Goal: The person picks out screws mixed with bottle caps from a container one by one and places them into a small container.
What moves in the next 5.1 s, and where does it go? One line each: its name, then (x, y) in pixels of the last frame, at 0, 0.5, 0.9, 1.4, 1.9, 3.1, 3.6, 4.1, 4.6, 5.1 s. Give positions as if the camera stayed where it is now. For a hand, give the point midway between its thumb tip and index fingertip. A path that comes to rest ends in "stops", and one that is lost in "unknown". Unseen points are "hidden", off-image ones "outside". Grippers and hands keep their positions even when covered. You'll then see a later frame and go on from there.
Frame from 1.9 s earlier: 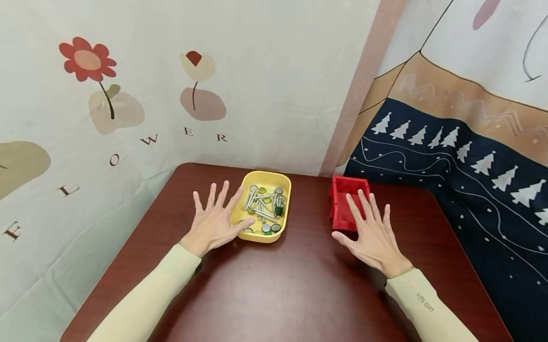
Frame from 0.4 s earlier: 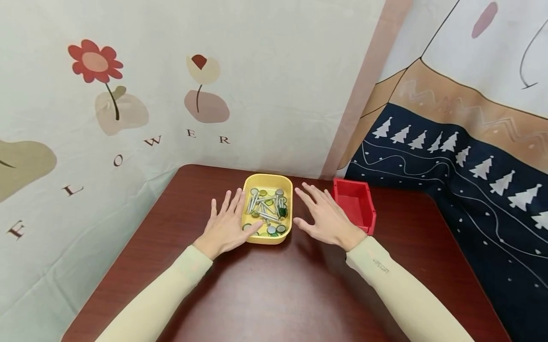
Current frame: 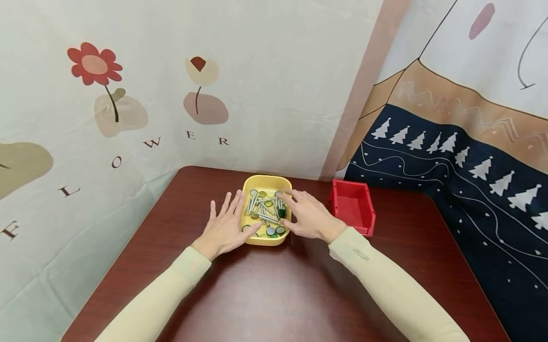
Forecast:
silver screw: hidden hidden hidden hidden hidden (277, 201) (298, 194) (326, 189) (344, 190) (342, 197)
right hand: (272, 209) (257, 212) (253, 215) (256, 218) (256, 218) (266, 204) (288, 197) (316, 191) (335, 193) (334, 199)

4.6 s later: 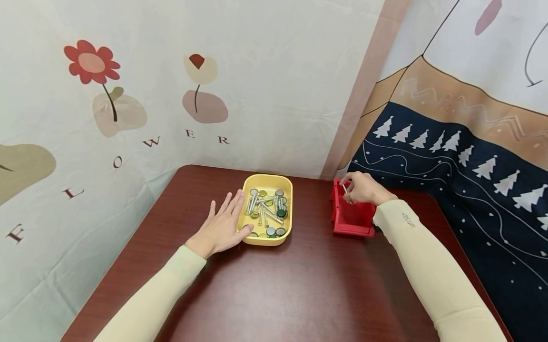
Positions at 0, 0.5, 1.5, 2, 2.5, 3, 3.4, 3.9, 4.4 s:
silver screw: (345, 189) (343, 197) hidden hidden (350, 205) stops
right hand: (336, 192) (335, 199) (329, 189) (289, 191) (262, 200) (251, 205) (253, 210) (255, 217) (264, 215)

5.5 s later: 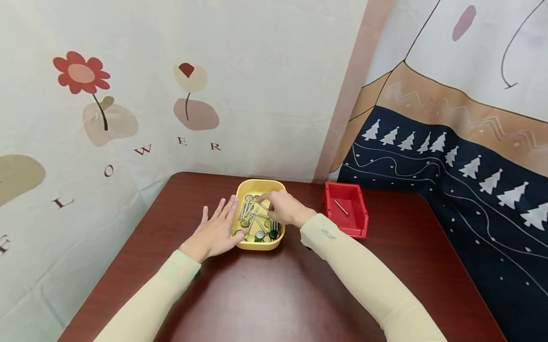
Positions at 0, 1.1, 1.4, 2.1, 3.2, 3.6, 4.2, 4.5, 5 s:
silver screw: (265, 206) (276, 201) (279, 201) (292, 196) (312, 192) (321, 192) (332, 193) (336, 195) (336, 199)
right hand: (255, 208) (267, 203) (268, 203) (282, 199) (302, 194) (311, 194) (322, 194) (326, 196) (325, 200)

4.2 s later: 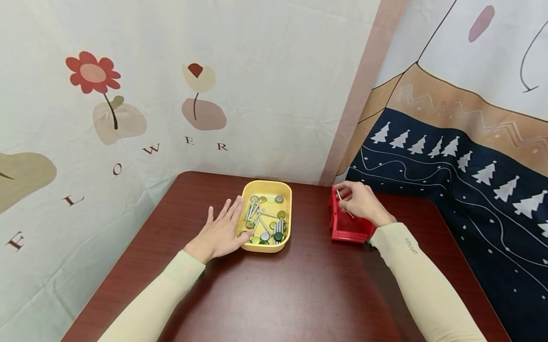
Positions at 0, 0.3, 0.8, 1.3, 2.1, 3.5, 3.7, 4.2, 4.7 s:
silver screw: (339, 196) (343, 198) (342, 202) hidden hidden (341, 211) stops
right hand: (329, 197) (332, 199) (332, 203) (332, 200) (315, 194) (262, 213) (263, 219) stops

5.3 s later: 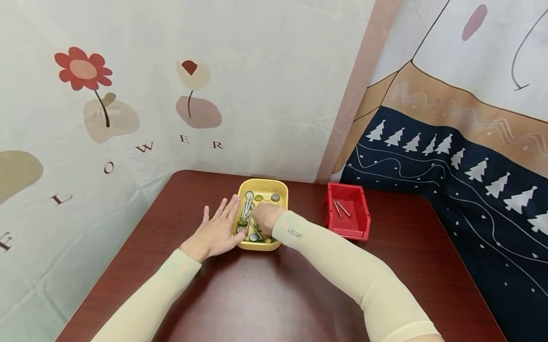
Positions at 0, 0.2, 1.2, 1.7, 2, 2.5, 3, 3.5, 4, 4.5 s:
silver screw: hidden hidden (252, 207) (255, 203) (259, 202) (262, 204) (268, 204) (277, 203) (289, 200) (303, 197)
right hand: (257, 228) (255, 227) (246, 216) (245, 207) (248, 205) (252, 205) (258, 206) (266, 206) (278, 203) (293, 200)

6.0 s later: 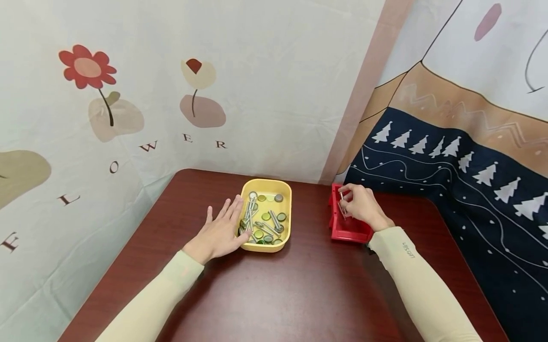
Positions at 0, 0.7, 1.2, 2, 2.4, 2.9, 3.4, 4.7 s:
silver screw: (342, 197) (341, 205) (341, 207) stops
right hand: (333, 198) (332, 201) (316, 195) (270, 208) (258, 215) (259, 230) (255, 223) (259, 233)

